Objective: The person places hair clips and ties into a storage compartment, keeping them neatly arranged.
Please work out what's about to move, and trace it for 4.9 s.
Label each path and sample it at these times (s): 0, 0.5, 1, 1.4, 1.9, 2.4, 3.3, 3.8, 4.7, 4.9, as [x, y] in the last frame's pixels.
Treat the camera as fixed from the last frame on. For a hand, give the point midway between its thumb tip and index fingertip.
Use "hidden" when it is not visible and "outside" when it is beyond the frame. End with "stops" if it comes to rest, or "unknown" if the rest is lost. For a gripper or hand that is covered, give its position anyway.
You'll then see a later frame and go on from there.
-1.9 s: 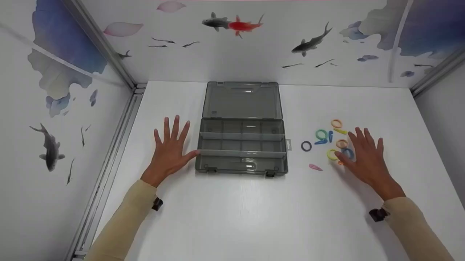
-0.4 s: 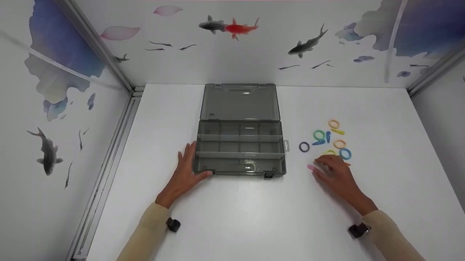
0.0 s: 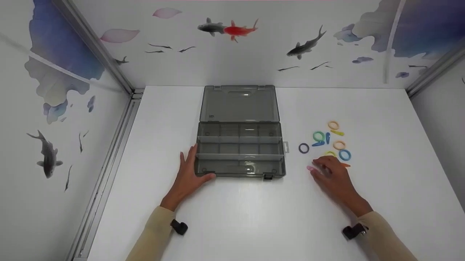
pink hair clip: [312, 169] [312, 168] [312, 168] [312, 167] [310, 168] [303, 160] [299, 139] [285, 132] [260, 132] [255, 131]
right hand: [315, 167] [314, 168] [314, 170] [313, 170] [313, 170] [307, 162] [299, 141] [287, 135] [262, 135] [258, 135]

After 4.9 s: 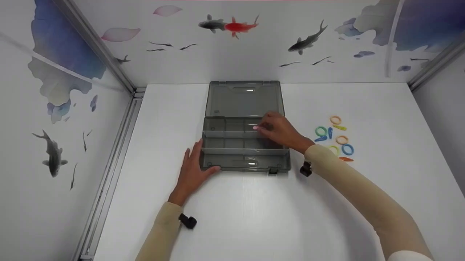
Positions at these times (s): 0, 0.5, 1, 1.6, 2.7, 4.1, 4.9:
pink hair clip: [258, 128] [247, 127] [237, 128] [227, 128] [219, 127] [222, 134] [222, 134]
right hand: [260, 131] [251, 130] [240, 130] [230, 130] [222, 129] [262, 132] [290, 140]

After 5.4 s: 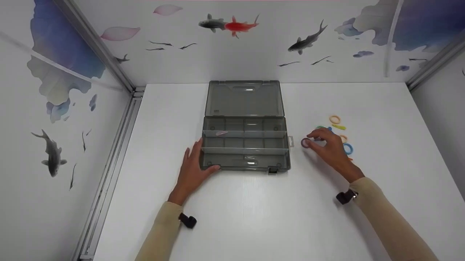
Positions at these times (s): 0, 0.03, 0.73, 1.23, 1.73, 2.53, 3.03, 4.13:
blue hair clip: [330, 129] [330, 129] [330, 129] [330, 129] [330, 129] [330, 132] [328, 130] [306, 139]
right hand: [309, 140] [311, 140] [330, 138] [334, 135] [333, 134] [331, 134] [331, 133] [307, 142]

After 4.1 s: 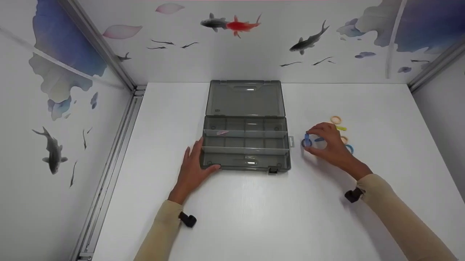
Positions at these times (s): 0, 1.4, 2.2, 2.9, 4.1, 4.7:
blue hair clip: [307, 139] [271, 141] [259, 134] [253, 126] [243, 121] [238, 121]
right hand: [308, 142] [273, 143] [259, 137] [255, 130] [245, 124] [240, 124]

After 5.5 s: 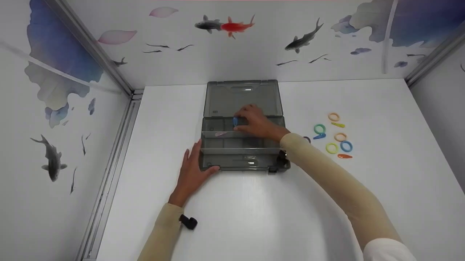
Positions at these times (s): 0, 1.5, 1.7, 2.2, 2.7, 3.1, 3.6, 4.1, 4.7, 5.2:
purple hair tie: [307, 140] [307, 140] [307, 140] [307, 140] [307, 140] [306, 142] [305, 141] [303, 136] [287, 136] [270, 137]
right hand: [238, 125] [273, 127] [282, 128] [300, 134] [306, 143] [308, 142] [307, 143] [305, 139] [287, 138] [273, 139]

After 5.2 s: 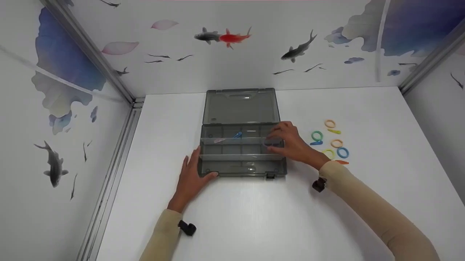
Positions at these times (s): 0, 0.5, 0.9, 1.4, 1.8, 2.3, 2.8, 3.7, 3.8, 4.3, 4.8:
purple hair tie: [267, 143] [256, 144] [244, 146] [235, 146] [227, 147] [219, 147] [216, 147] stops
right hand: [270, 145] [260, 146] [248, 149] [237, 149] [230, 148] [223, 148] [219, 149] [227, 145] [231, 143] [251, 139] [272, 133]

